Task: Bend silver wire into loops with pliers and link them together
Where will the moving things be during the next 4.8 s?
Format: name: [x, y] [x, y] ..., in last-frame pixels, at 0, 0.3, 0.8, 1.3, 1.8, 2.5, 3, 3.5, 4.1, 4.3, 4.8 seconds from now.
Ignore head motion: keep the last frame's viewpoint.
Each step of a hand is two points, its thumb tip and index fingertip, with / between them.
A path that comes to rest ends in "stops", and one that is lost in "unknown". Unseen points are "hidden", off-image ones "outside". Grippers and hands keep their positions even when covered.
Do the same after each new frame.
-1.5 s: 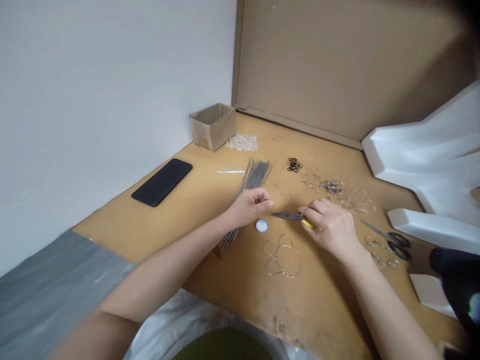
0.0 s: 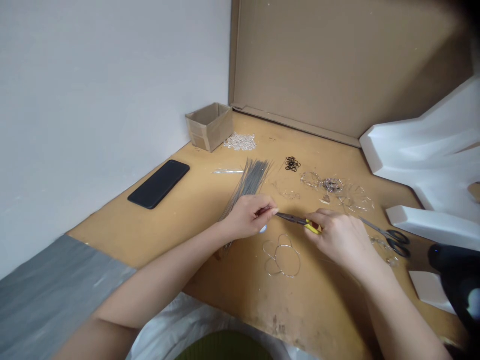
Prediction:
yellow-handled pliers: [303, 222] [306, 220] [312, 211] [293, 212] [304, 211] [297, 221] stops
left hand: [275, 211]/[273, 216] [278, 210]/[274, 213] [277, 207]/[273, 220] [283, 221]/[277, 223] [275, 209]/[270, 210] [275, 208]/[269, 210] [276, 209]/[269, 210] [276, 210]/[269, 210] [276, 209]/[271, 212] [275, 212]/[274, 217] [274, 208]/[270, 212]
right hand: [310, 224]/[307, 224] [313, 224]/[310, 223] [305, 217]/[301, 213] [285, 221]/[286, 224] [303, 214]/[302, 206] [301, 217]/[300, 213] [302, 215]/[300, 211] [302, 215]/[301, 211] [302, 219]/[299, 217] [302, 223]/[299, 223] [298, 222]/[299, 223]

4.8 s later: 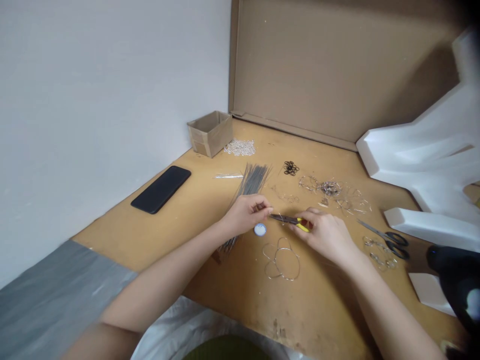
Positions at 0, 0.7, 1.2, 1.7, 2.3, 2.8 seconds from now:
left hand: [272, 210]/[269, 214] [273, 213]/[271, 218] [272, 213]/[272, 219] [276, 210]/[270, 212] [278, 222]/[278, 227] [274, 222]/[273, 223]
right hand: [295, 224]/[297, 226] [295, 227]/[294, 230] [293, 228]/[298, 236] [296, 219]/[301, 215] [280, 223]/[283, 232] [282, 218]/[287, 228]

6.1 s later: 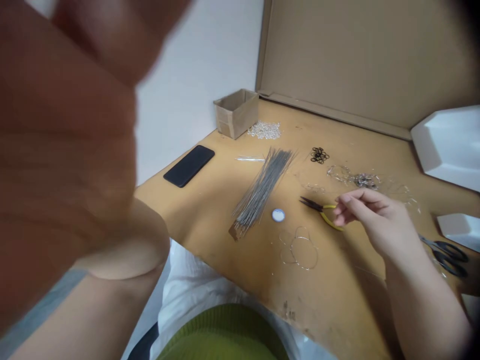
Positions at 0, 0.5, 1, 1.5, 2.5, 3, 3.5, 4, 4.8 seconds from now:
short silver wire piece: [335, 201] [336, 206] [331, 205] [318, 205] [317, 207] [311, 218] [311, 219] [319, 213] [316, 211]
linked silver wire loops: [299, 249] [299, 249] [304, 252] [300, 239] [299, 222] [300, 214] [299, 213] [302, 212] [302, 220]
right hand: [342, 197]/[341, 205] [339, 202]/[339, 210] [334, 202]/[334, 210] [323, 206]/[316, 201] [323, 211]/[320, 215] [316, 223]/[315, 224] [316, 223]/[317, 227] [327, 226]/[325, 227] [320, 215]/[318, 219]

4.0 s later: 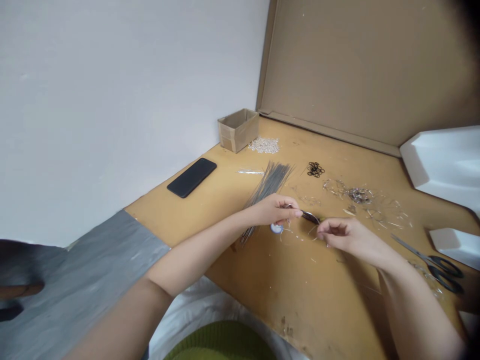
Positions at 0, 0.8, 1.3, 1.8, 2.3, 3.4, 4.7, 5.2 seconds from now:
linked silver wire loops: [297, 225] [298, 232] [295, 232] [295, 233] [296, 235] [300, 237] [299, 235] [301, 239]
left hand: [305, 215]/[297, 219] [305, 213]/[304, 223] [304, 213]/[299, 223] [306, 215]/[294, 225] [305, 212]/[292, 226] [302, 226]/[302, 225] [305, 227]/[304, 228] [305, 234]/[305, 234]
right hand: [320, 238]/[319, 240] [314, 228]/[313, 232] [326, 220]/[316, 214] [320, 223]/[317, 224] [309, 226]/[307, 229] [318, 225]/[317, 230] [315, 226]/[312, 226] [314, 227]/[314, 233]

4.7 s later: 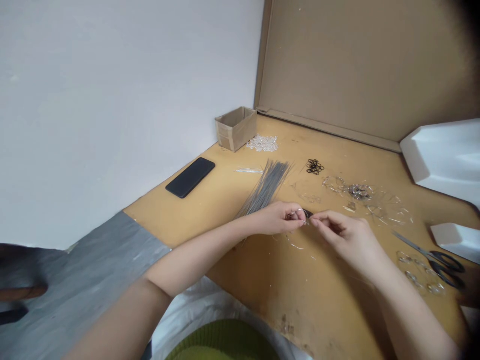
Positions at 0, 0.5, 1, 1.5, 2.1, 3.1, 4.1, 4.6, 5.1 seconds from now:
short silver wire piece: [307, 219] [308, 227] [309, 226] [306, 220] [308, 221] [291, 198] [293, 199] [302, 211] [302, 211]
linked silver wire loops: [299, 233] [300, 237] [300, 236] [299, 232] [299, 234] [297, 212] [299, 213] [302, 230] [302, 232]
left hand: [303, 225]/[304, 226] [304, 232]/[304, 232] [308, 232]/[304, 231] [298, 227]/[302, 225] [307, 226]/[304, 227] [299, 197]/[292, 201] [299, 200]/[292, 203] [306, 214]/[301, 219] [306, 217]/[301, 220]
right hand: [314, 224]/[312, 224] [313, 225]/[314, 231] [314, 225]/[313, 230] [311, 224]/[312, 229] [314, 221]/[314, 225] [302, 230]/[302, 228] [308, 223]/[310, 228] [309, 217]/[316, 226] [316, 213]/[312, 213]

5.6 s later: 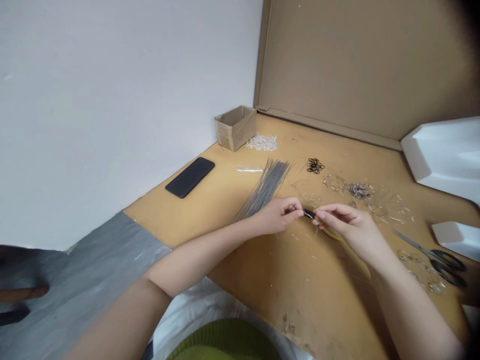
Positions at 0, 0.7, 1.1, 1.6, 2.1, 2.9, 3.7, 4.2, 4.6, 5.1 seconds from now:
yellow-handled pliers: [314, 217] [314, 217] [314, 217] [314, 217] [314, 217] [314, 217] [321, 218] [317, 212] [324, 201] [322, 220]
short silver wire piece: [306, 214] [308, 218] [309, 217] [309, 224] [307, 223] [308, 223] [306, 212] [303, 204] [301, 203] [294, 200]
linked silver wire loops: [303, 226] [305, 225] [304, 225] [302, 232] [301, 234] [300, 231] [296, 221] [294, 215] [292, 213] [287, 208]
left hand: [304, 214]/[300, 217] [305, 216]/[304, 215] [308, 217]/[307, 214] [311, 230]/[309, 229] [308, 230]/[307, 232] [312, 228]/[307, 231] [307, 210]/[305, 214] [304, 204]/[301, 208] [302, 204]/[300, 207] [296, 198]/[293, 204]
right hand: [317, 213]/[315, 214] [317, 217]/[315, 218] [315, 217]/[313, 218] [310, 221]/[309, 224] [311, 222]/[309, 224] [310, 220]/[308, 222] [331, 230]/[321, 212] [328, 220]/[320, 215] [324, 214]/[317, 203] [322, 228]/[315, 219]

